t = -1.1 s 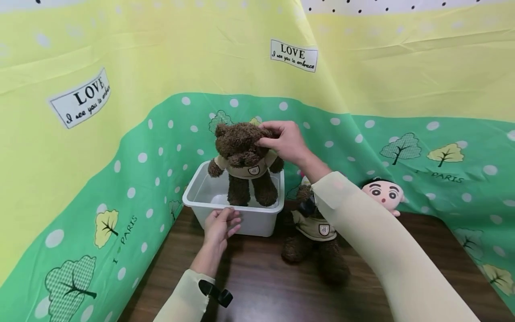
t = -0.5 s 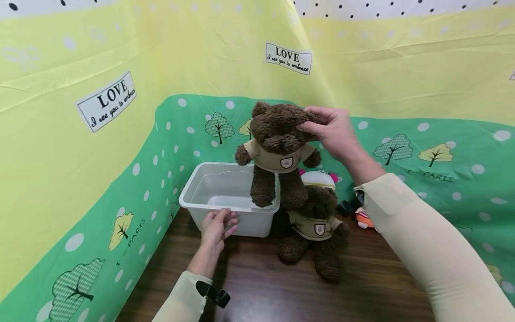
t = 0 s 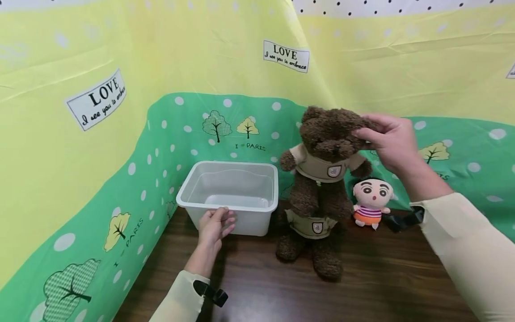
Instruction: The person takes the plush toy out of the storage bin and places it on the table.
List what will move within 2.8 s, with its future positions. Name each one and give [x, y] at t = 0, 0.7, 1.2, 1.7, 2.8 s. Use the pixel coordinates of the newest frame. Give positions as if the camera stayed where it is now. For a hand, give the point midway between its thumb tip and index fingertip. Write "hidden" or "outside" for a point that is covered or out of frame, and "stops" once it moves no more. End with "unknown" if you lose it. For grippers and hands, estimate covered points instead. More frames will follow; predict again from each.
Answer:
brown teddy bear in beige shirt: [326, 163] [377, 193] [389, 221] [389, 239] hidden
right hand: [366, 123] [424, 157] [431, 188] [425, 209] unknown

